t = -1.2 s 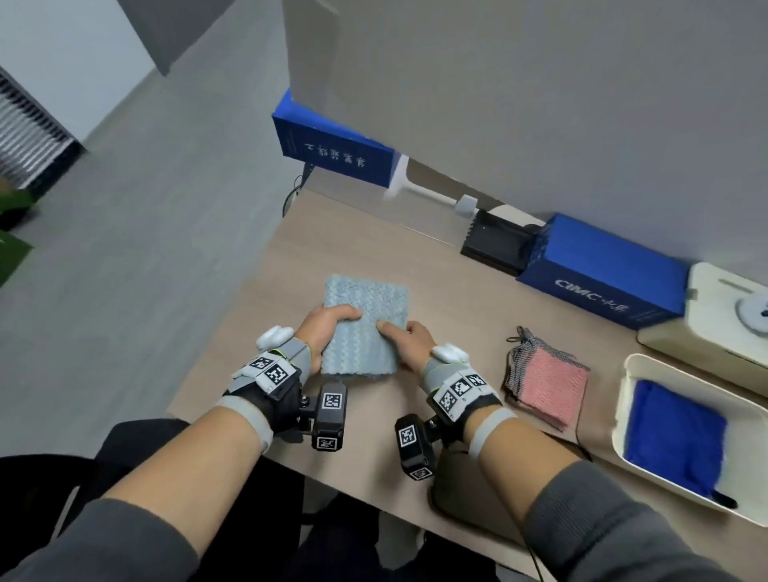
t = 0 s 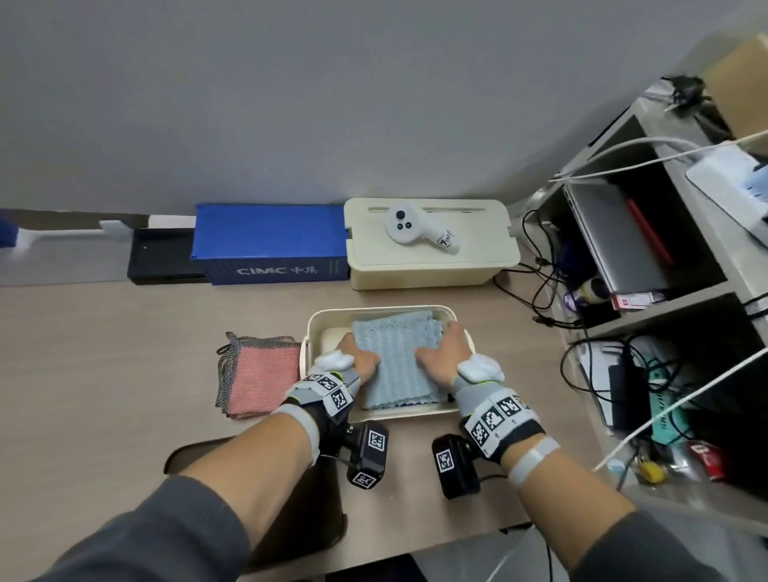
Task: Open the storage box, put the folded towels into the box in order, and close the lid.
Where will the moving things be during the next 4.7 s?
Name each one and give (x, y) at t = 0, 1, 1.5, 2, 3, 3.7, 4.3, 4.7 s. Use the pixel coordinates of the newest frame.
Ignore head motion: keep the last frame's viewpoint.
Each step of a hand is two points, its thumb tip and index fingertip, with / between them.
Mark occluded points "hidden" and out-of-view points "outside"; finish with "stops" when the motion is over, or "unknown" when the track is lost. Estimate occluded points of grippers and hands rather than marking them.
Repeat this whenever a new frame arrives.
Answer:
light blue folded towel: (398, 358) (382, 381) (382, 381) (382, 381) (382, 381) (382, 381) (382, 381) hidden
pink and grey folded towel: (259, 376) (266, 374) (236, 331) (385, 349) (242, 357) stops
cream storage box with handles: (385, 360) (385, 360) (385, 360) (385, 360) (385, 360) (214, 369) (123, 442) (123, 442)
dark brown box lid: (282, 510) (282, 510) (282, 510) (282, 510) (282, 510) (282, 510) (275, 481) (302, 448)
left hand: (383, 356)/(362, 344) (279, 371)/(254, 383) (242, 335)/(243, 316) (370, 342)/(367, 321) (318, 319)/(306, 294) (149, 353)/(159, 355) (181, 470)/(183, 469) (201, 440)/(210, 410)
right hand: (416, 350)/(437, 328) (294, 367)/(305, 355) (290, 318)/(290, 343) (402, 347)/(417, 329) (438, 339)/(453, 316) (319, 332)/(313, 342) (321, 450)/(352, 443) (400, 392)/(375, 423)

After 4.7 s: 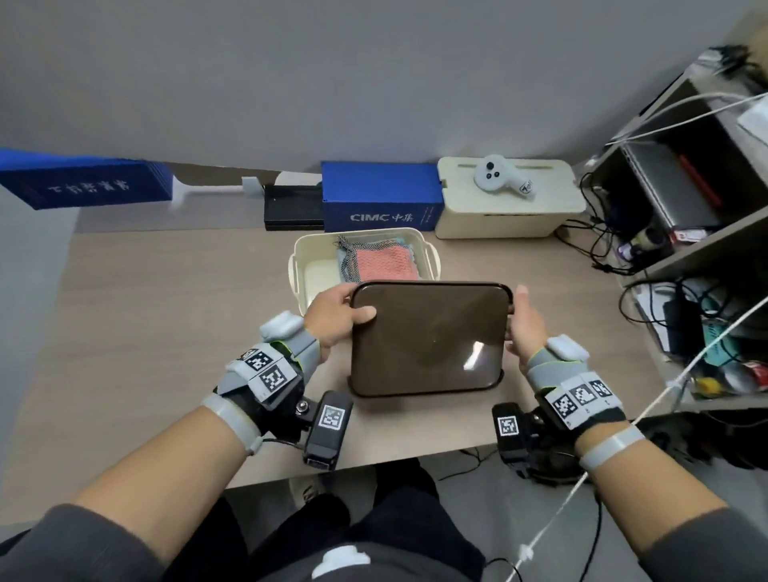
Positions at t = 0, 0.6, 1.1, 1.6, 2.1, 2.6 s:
cream storage box with handles: (362, 264) (362, 264) (362, 264) (362, 264) (377, 269) (306, 236)
dark brown box lid: (430, 338) (381, 274) (368, 247) (364, 265) (368, 272) (311, 251)
left hand: (370, 315)/(372, 297) (320, 275)/(313, 266) (295, 277)/(309, 256) (296, 287)/(291, 272) (307, 304)/(290, 279) (241, 276)/(247, 276)
right hand: (519, 280)/(490, 316) (459, 291)/(459, 291) (430, 270)/(432, 259) (425, 282)/(438, 262) (422, 295)/(429, 285) (376, 259)/(372, 258)

